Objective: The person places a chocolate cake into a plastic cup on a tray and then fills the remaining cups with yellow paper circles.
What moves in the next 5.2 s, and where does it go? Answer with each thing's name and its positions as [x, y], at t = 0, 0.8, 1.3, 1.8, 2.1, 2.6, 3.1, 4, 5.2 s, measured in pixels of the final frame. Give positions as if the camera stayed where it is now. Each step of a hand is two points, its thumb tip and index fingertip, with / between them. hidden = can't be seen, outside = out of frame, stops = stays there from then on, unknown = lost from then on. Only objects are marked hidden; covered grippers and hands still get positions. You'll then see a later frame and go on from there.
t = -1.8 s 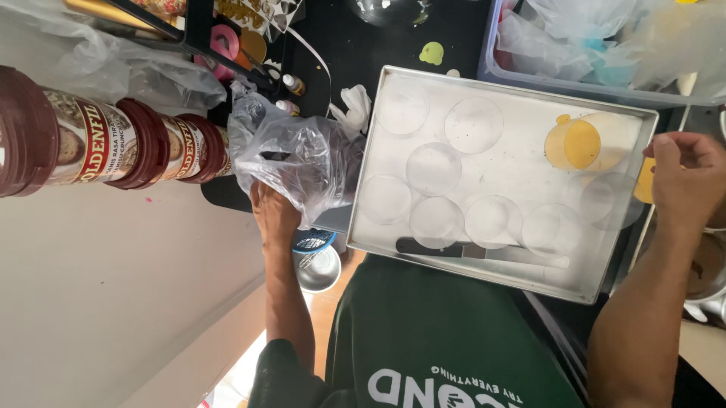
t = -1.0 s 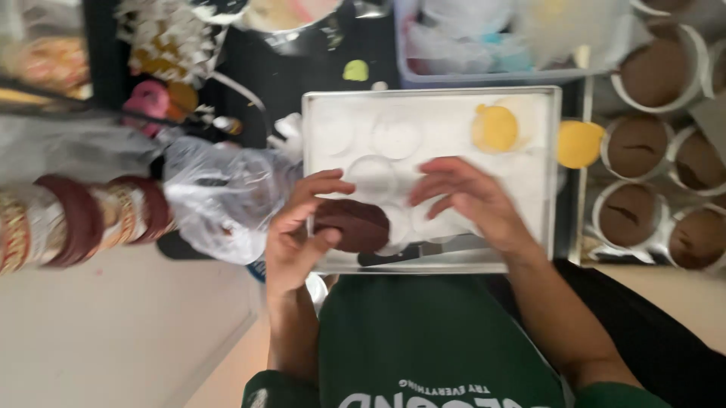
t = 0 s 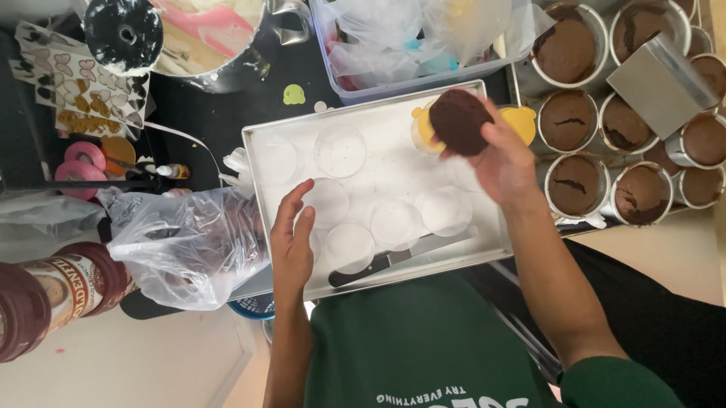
round chocolate cake: [459, 121] [441, 122] [439, 125] stops
left hand: [311, 210]/[311, 184] [308, 207]/[308, 183] [311, 207]/[311, 183] [312, 204]/[311, 181] [321, 203]/[317, 179] [349, 195]/[343, 169] [385, 154]/[381, 117] [381, 133]/[380, 100] [383, 149]/[384, 118]
right hand: [495, 121]/[445, 103] [430, 148]/[449, 89] [429, 151]/[449, 93] [476, 126]/[494, 87] [486, 123]/[494, 100] [484, 120]/[481, 102] [480, 116]/[468, 106] [517, 141]/[508, 128] [534, 142]/[501, 140]

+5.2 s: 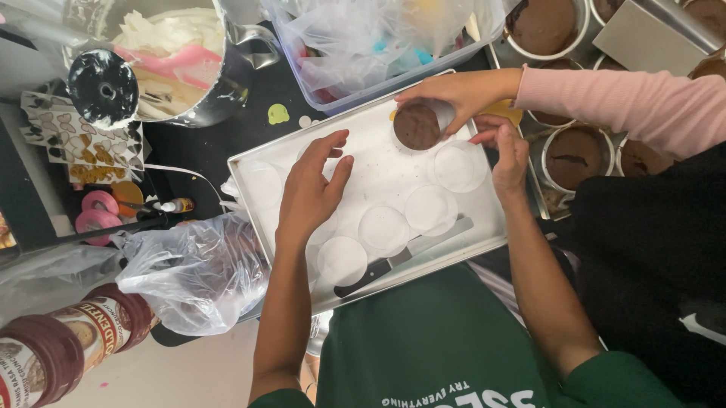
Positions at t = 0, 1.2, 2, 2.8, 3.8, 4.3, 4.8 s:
left hand: [350, 161]/[346, 130] [389, 119]/[396, 112] [385, 121]/[391, 114] [383, 130]/[388, 124] [380, 135]/[381, 123] [374, 130]/[381, 116] [381, 145]/[390, 113]
right hand: [506, 126]/[475, 129] [509, 126]/[479, 131] [509, 125]/[479, 129] [500, 126]/[470, 129] [438, 137]/[436, 112] [439, 135]/[439, 111] [439, 119]/[438, 91]

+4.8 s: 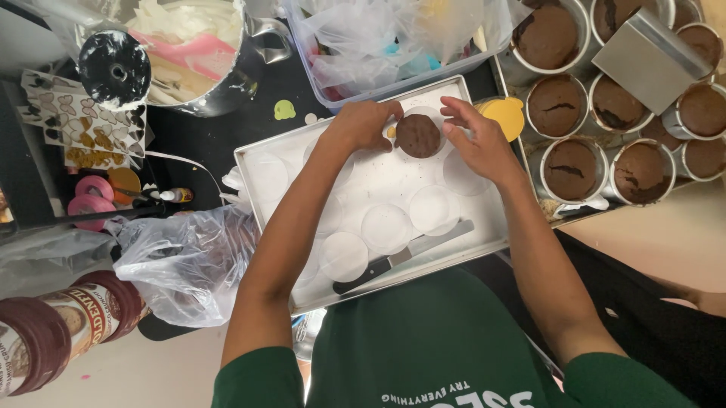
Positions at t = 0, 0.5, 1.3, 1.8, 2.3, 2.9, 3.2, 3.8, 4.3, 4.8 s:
left hand: [386, 150]/[397, 119] [391, 150]/[398, 118] [328, 157]/[319, 148] [232, 235]/[224, 236] [249, 235]/[241, 236] [296, 214]/[287, 214] [361, 169]/[353, 165] [381, 143]/[381, 133] stops
right hand: [446, 127]/[446, 100] [442, 127]/[440, 101] [505, 135]/[503, 125] [534, 134]/[520, 161] [527, 141]/[516, 166] [513, 142]/[510, 144] [511, 148]/[512, 135] [516, 157]/[519, 144] [513, 157]/[515, 142] [511, 157]/[513, 144]

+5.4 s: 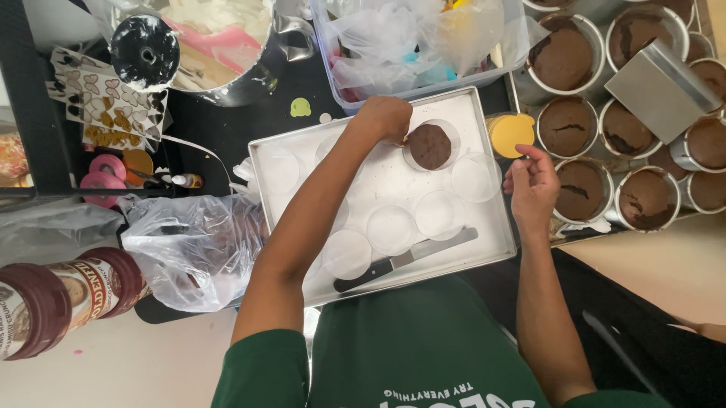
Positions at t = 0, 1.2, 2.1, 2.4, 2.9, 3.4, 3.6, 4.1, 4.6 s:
left hand: [397, 143]/[395, 133] [430, 135]/[439, 139] [316, 182]/[314, 158] [232, 230]/[212, 209] [234, 229]/[215, 211] [265, 203]/[256, 187] [304, 197]/[293, 175] [402, 155]/[395, 108] [407, 161]/[401, 103]
right hand: [518, 162]/[518, 148] [517, 162]/[515, 152] [521, 161]/[515, 152] [518, 156]/[514, 146] [515, 159]/[519, 146] [536, 141]/[537, 129] [498, 145]/[526, 109] [494, 146]/[520, 109] [495, 148]/[519, 108]

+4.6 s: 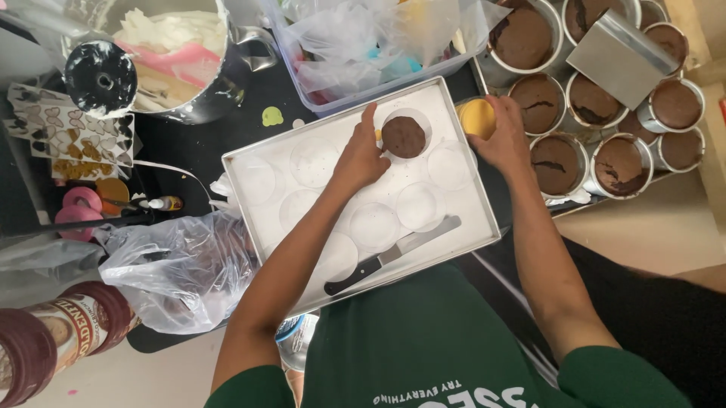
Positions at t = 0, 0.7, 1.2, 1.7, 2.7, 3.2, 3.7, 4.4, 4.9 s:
yellow paper circle: [478, 118] [481, 119] [492, 112] [489, 121] [518, 112] [518, 106] [479, 119] [493, 117] [511, 93]
left hand: [384, 159]/[371, 102] [384, 152]/[380, 95] [378, 146]/[384, 87] [376, 146]/[371, 83] [374, 154]/[368, 95] [352, 151]/[334, 99] [336, 155]/[318, 106] [326, 159]/[306, 113] [298, 148]/[289, 126]
right hand: [470, 139]/[488, 97] [472, 139]/[491, 94] [481, 129]/[505, 92] [479, 133]/[502, 99] [523, 117]/[530, 84] [536, 104]/[535, 78] [472, 132]/[478, 97] [497, 112]/[511, 106] [538, 81]/[537, 83]

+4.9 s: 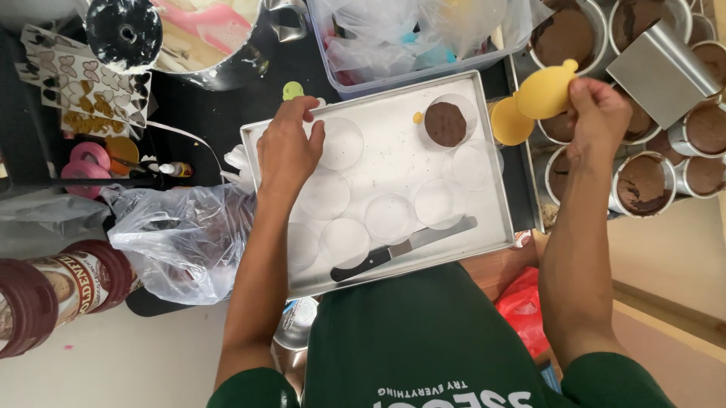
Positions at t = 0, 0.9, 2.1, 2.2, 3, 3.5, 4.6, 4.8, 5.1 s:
clear plastic cup: [338, 144] [351, 133] [387, 128] stops
yellow paper circle: [546, 93] [382, 136] stops
yellow paper circle: [510, 121] [510, 121] [509, 117] [505, 118] [510, 117] [509, 116] [522, 116] [536, 112] [544, 106]
left hand: [322, 128]/[315, 104] [345, 118]/[339, 114] [372, 116]/[363, 108] [372, 116]/[363, 108] [304, 109]/[288, 105] [297, 121]/[283, 118] [260, 148]/[243, 139] [254, 148]/[236, 143] [249, 153]/[231, 152]
right hand: [575, 83]/[573, 85] [417, 110]/[407, 95] [501, 133]/[526, 101] [495, 138]/[521, 99] [493, 135]/[521, 89] [491, 135]/[526, 85] [540, 83]/[540, 84] [546, 81]/[541, 83] [550, 81]/[544, 74]

